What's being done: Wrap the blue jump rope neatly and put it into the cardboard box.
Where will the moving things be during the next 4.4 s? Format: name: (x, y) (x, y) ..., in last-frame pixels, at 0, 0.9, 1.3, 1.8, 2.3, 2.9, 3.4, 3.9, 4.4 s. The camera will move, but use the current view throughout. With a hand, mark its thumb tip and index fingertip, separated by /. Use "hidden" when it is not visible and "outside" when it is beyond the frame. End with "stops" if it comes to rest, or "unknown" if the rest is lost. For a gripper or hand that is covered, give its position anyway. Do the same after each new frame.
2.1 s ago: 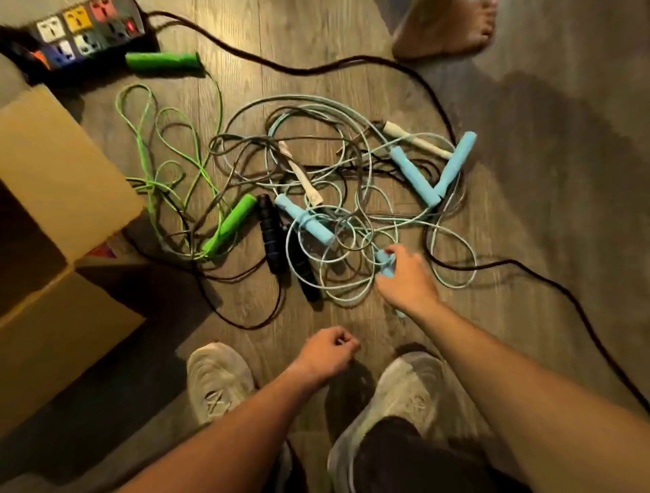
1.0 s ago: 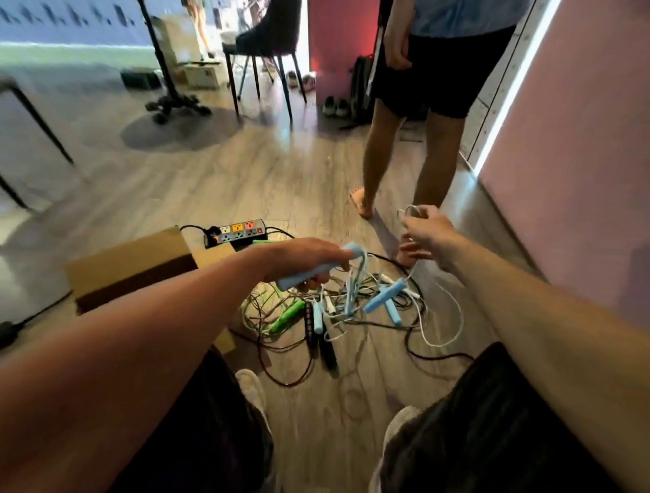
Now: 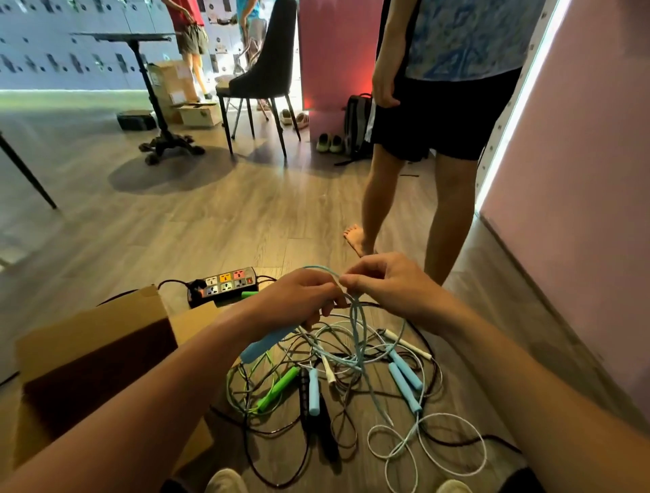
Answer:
light blue jump rope: (340, 310) (324, 311) (335, 308) (338, 309) (326, 292) (302, 298) (305, 249) (279, 281) (326, 304)
left hand: (336, 288)/(341, 308) (329, 261)/(335, 291) (335, 278)/(337, 296) (306, 265)/(301, 271) (311, 275)/(310, 280) (342, 267)/(321, 298) (240, 187)/(258, 195) (262, 200)/(227, 165) (355, 253)/(337, 308)
right hand: (344, 268)/(340, 275) (336, 265)/(334, 271) (341, 260)/(338, 268) (412, 281)/(395, 281) (461, 296)/(467, 294) (359, 249)/(354, 260) (331, 286)/(331, 300) (316, 322)/(341, 319) (365, 263)/(388, 259)

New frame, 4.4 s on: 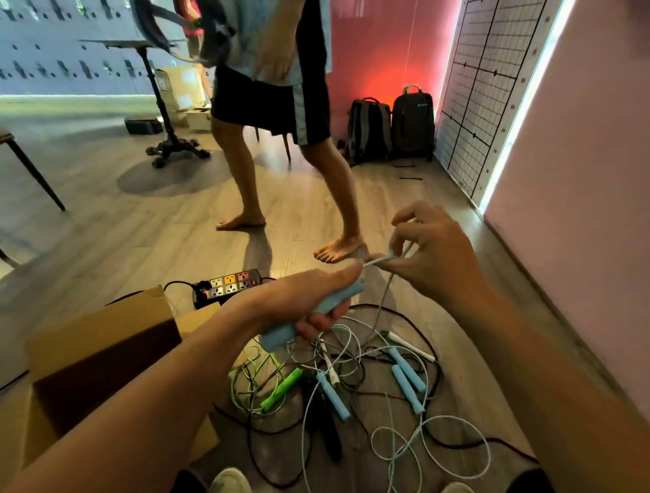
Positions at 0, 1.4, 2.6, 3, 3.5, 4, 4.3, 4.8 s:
light blue jump rope: (330, 303) (293, 279) (319, 270) (307, 273) (259, 230) (224, 228) (269, 262) (309, 265)
left hand: (358, 253)/(341, 306) (290, 204)/(312, 236) (321, 244)/(318, 290) (272, 191)/(302, 223) (192, 198)/(214, 200) (170, 196)/(189, 200) (278, 225)/(286, 235) (296, 197)/(314, 231)
right hand: (369, 263)/(392, 260) (385, 294)/(383, 273) (362, 233)/(370, 273) (370, 222)/(374, 262) (360, 250)/(366, 282) (343, 273)/(361, 303) (357, 248)/(353, 254) (363, 236)/(373, 263)

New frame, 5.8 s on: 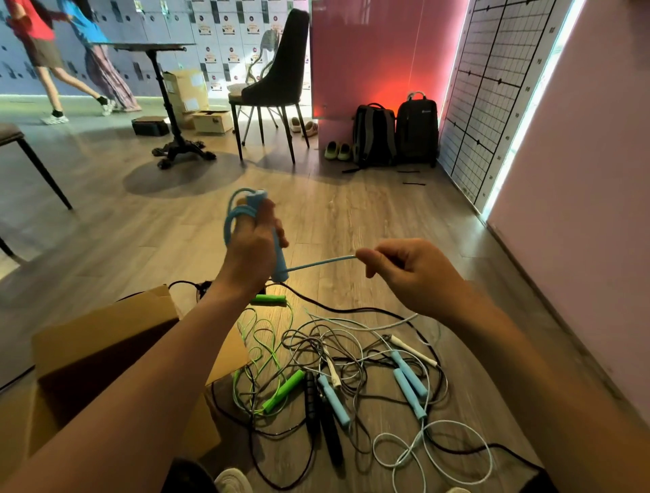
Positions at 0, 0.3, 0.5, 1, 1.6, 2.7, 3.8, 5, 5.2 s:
light blue jump rope: (266, 239) (322, 309) (310, 262) (277, 225) (315, 308) (299, 293) (272, 271) (298, 292) (299, 287)
left hand: (274, 204)/(284, 218) (350, 252)/(342, 311) (307, 197)/(328, 233) (259, 189)/(263, 185) (342, 240)/(341, 304) (330, 245)/(315, 287) (294, 254)/(298, 265) (334, 287)/(328, 288) (334, 283)/(325, 284)
right hand: (362, 251)/(366, 276) (374, 237)/(381, 268) (377, 238)/(380, 263) (334, 285)/(334, 294) (350, 271)/(347, 254) (387, 232)/(392, 249) (458, 190)/(454, 240) (338, 281)/(330, 256) (339, 263)/(326, 265)

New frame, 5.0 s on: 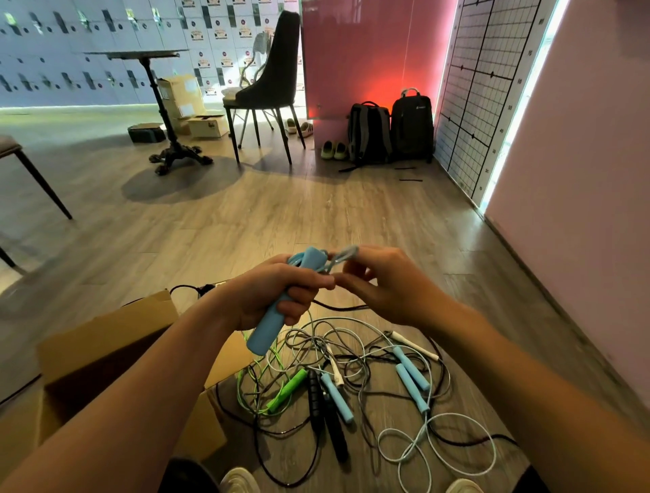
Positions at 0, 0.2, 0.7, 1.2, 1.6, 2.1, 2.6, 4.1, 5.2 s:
light blue jump rope: (295, 290) (295, 284) (316, 293) (299, 260) (256, 223) (327, 294) (313, 237) (306, 228) (321, 255)
left hand: (329, 283)/(323, 285) (328, 280)/(320, 281) (348, 320)/(327, 312) (295, 199)/(313, 237) (224, 194)/(239, 192) (344, 243)/(357, 288) (283, 192)/(313, 195) (273, 196)/(301, 200) (309, 189)/(335, 227)
right hand: (333, 278)/(325, 253) (333, 259)/(321, 263) (337, 253)/(337, 264) (382, 228)/(375, 229) (345, 266)/(342, 283) (387, 217)/(370, 232) (350, 251)/(346, 278) (333, 285)/(343, 316) (379, 226)/(402, 267)

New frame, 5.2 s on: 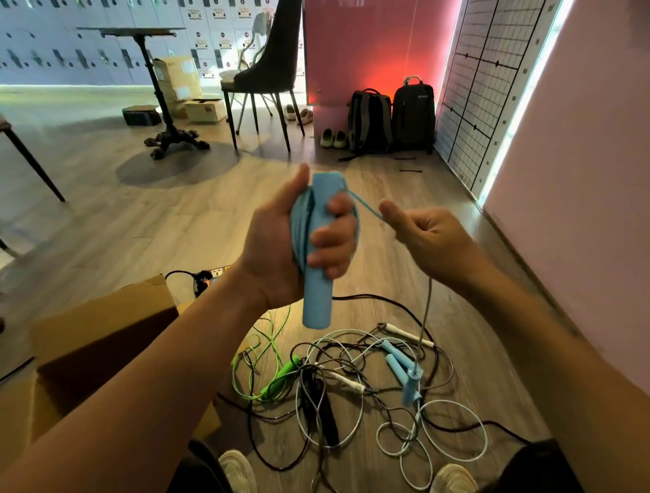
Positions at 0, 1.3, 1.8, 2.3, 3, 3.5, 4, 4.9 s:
light blue jump rope: (320, 239) (328, 233) (308, 233) (322, 270) (335, 269) (277, 252) (155, 287) (116, 390)
left hand: (309, 169)/(336, 208) (300, 177)/(339, 187) (300, 186)/(311, 192) (353, 213)/(354, 275) (338, 268)/(342, 260) (280, 243)/(274, 236) (121, 257)/(137, 255) (107, 377)/(105, 369)
right hand: (380, 210)/(402, 253) (353, 256)/(366, 279) (336, 289)/(333, 276) (335, 280)/(336, 262) (349, 253)/(357, 256) (292, 208)/(290, 222) (143, 259)/(160, 240) (117, 372)/(131, 359)

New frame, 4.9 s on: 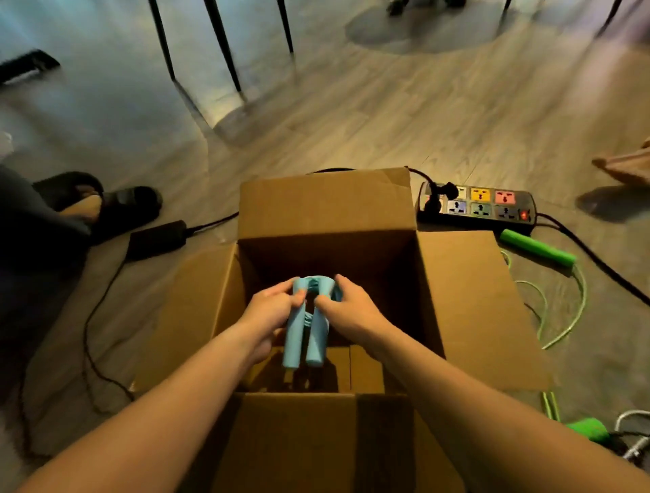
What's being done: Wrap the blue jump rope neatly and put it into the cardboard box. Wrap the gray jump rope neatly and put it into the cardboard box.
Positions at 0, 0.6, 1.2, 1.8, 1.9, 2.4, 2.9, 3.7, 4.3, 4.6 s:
light blue jump rope: (309, 315) (291, 312) (288, 303) (293, 296) stops
left hand: (304, 293)/(303, 279) (284, 296)/(274, 301) (282, 301)/(277, 301) (292, 330)/(299, 323) (339, 330)/(346, 323) (627, 482)/(622, 483) outside unknown
right hand: (319, 298)/(334, 281) (297, 308)/(302, 286) (286, 305)/(297, 289) (339, 320)/(334, 290) (374, 331)/(365, 304) outside outside unknown

